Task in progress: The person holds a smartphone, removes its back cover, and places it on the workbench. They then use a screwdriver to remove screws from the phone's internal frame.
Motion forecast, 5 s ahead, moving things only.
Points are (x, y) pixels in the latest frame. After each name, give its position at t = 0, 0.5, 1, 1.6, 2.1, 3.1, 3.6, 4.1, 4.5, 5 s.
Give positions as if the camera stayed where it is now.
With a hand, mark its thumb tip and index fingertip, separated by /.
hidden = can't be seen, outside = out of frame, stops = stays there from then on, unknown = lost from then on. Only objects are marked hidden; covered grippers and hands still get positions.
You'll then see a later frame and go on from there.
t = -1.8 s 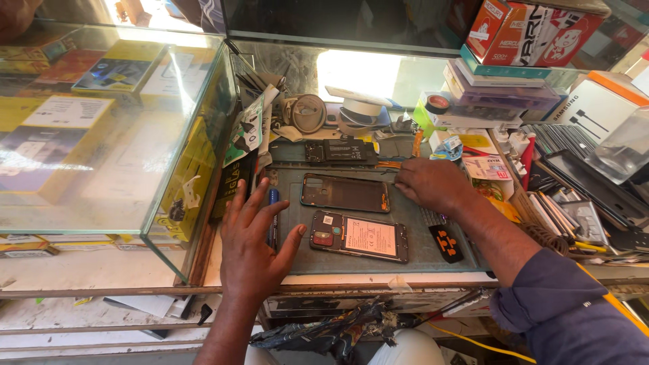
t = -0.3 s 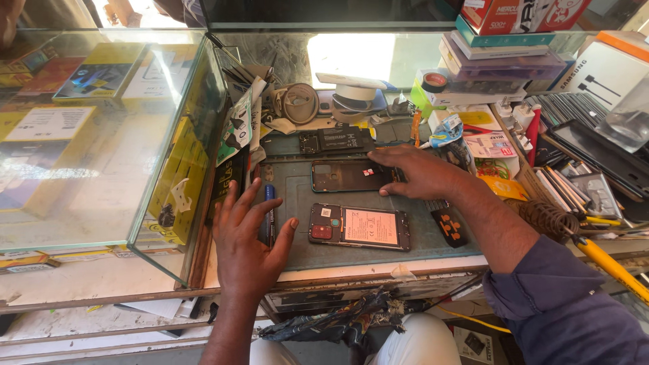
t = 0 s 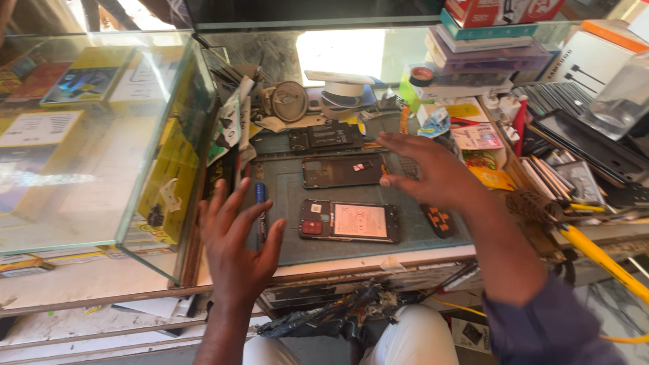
gray precision screwdriver: hidden hidden (420, 162) (420, 162) (416, 164) (426, 200) (433, 205) (420, 222) (417, 221) (421, 225)
left hand: (277, 227)/(264, 209) (365, 363)/(367, 353) (363, 308)/(363, 299) (339, 340)/(337, 318) (329, 238)/(303, 192) (302, 230)/(296, 198) (302, 236)/(306, 213) (305, 234)/(304, 218) (303, 235)/(301, 220) (312, 234)/(304, 219)
right hand: (387, 185)/(380, 139) (375, 224)/(372, 195) (366, 262)/(359, 252) (416, 180)/(423, 168) (409, 174)/(417, 153) (424, 216)/(450, 179) (433, 220)/(462, 182) (423, 239)/(437, 202) (417, 239)/(426, 204) (423, 249)/(429, 215)

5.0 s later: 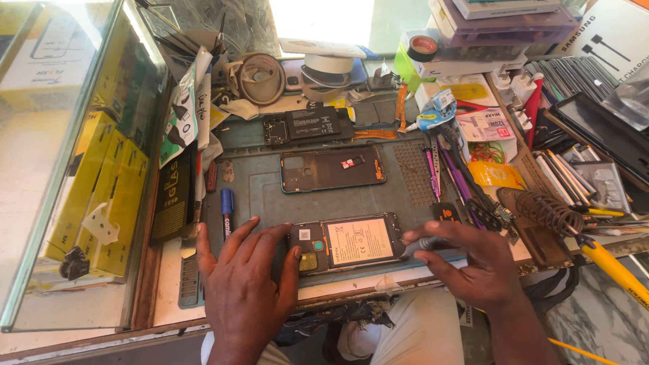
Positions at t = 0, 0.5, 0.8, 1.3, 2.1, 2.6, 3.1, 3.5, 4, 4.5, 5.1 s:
left hand: (294, 248)/(284, 230) (289, 245)/(283, 227) (286, 244)/(281, 226) (294, 254)/(290, 228) (282, 260)/(288, 229) stops
right hand: (420, 260)/(429, 224) (408, 241)/(430, 214) (410, 252)/(431, 211) (406, 256)/(436, 220) (431, 242)/(429, 205) (411, 248)/(421, 217) (408, 243)/(414, 210) (421, 246)/(415, 213) (413, 251)/(418, 210) (415, 244)/(418, 208) (420, 258)/(420, 217)

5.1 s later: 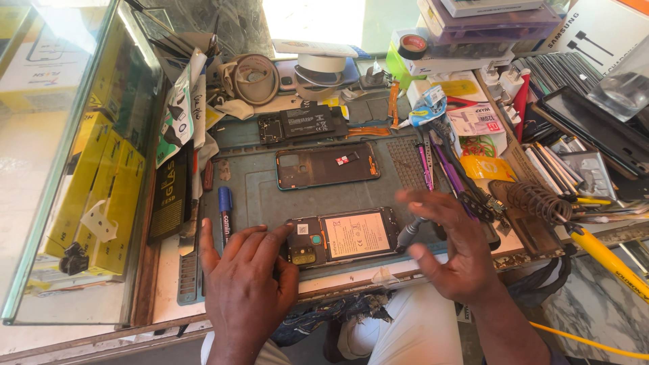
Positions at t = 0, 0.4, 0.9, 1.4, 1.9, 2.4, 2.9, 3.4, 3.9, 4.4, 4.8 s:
gray precision screwdriver: (411, 231) (419, 224) (373, 134) (382, 128) (431, 218) (423, 231) (424, 229) (422, 227) (420, 227) (414, 228) (415, 230)
left hand: (278, 259)/(285, 226) (279, 257)/(286, 226) (281, 256)/(286, 225) (281, 256)/(286, 225) (279, 258)/(285, 225) (275, 258)/(284, 227) (275, 257)/(284, 227) (276, 257)/(284, 227) (288, 253)/(287, 235) (374, 287)/(363, 283) (377, 276)/(368, 283)
right hand: (417, 250)/(415, 209) (421, 238)/(433, 185) (363, 147)/(366, 131) (374, 135)/(378, 126) (418, 232)/(443, 183) (409, 246)/(432, 203) (409, 242)/(424, 208) (418, 239)/(424, 203) (418, 235)/(417, 202) (412, 245)/(408, 194) (414, 244)/(417, 194)

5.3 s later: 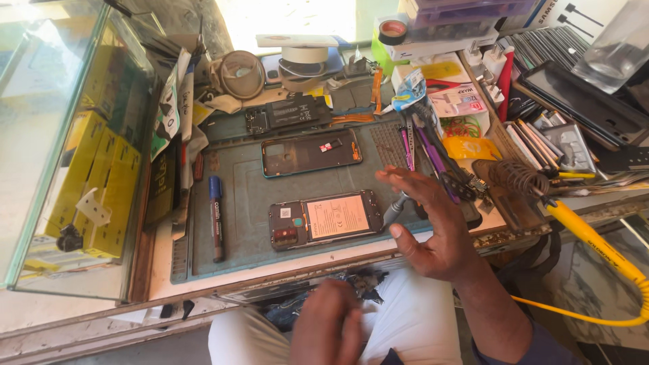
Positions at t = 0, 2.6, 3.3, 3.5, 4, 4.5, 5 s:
gray precision screwdriver: (393, 211) (409, 209) (398, 203) (401, 206) (401, 198) (405, 198) (364, 110)
right hand: (393, 226)/(396, 177) (392, 221)/(407, 185) (400, 210)/(399, 171) (398, 213)/(399, 170) (395, 211)/(401, 158) (403, 211)/(409, 151) (358, 120)/(366, 105)

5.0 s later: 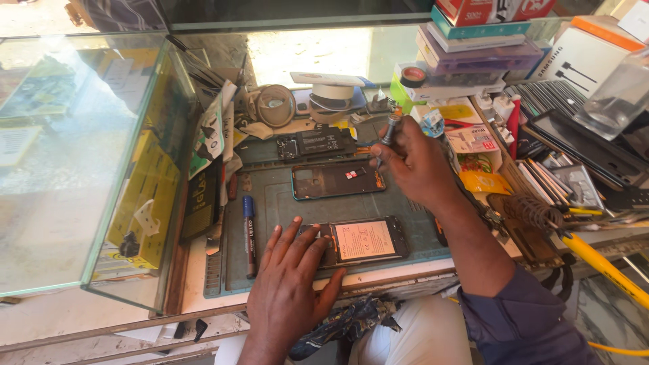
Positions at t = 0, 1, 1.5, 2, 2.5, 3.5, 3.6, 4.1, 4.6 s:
gray precision screwdriver: (385, 142) (383, 149) (406, 186) (418, 213) (408, 218) stops
right hand: (380, 150)/(388, 138) (372, 155)/(380, 145) (395, 196)/(412, 154) (403, 224)/(418, 185) (393, 230)/(405, 192) (396, 232)/(398, 190) (403, 222)/(398, 188) (420, 222)/(403, 195) (420, 223)/(405, 195)

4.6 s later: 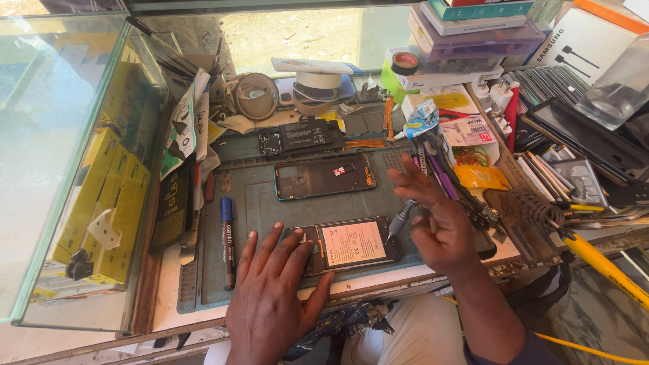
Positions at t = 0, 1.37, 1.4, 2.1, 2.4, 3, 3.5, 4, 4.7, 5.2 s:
gray precision screwdriver: (400, 219) (396, 219) (399, 219) (399, 220) (400, 219) (400, 214) (411, 190) (419, 212) (419, 214) (414, 215)
right hand: (413, 223)/(397, 194) (405, 225)/(393, 188) (405, 226)/(394, 188) (412, 229)/(396, 191) (408, 226)/(396, 190) (390, 228)/(396, 181) (412, 203)/(425, 146) (415, 222)/(431, 178) (397, 227)/(423, 192) (403, 226)/(411, 190)

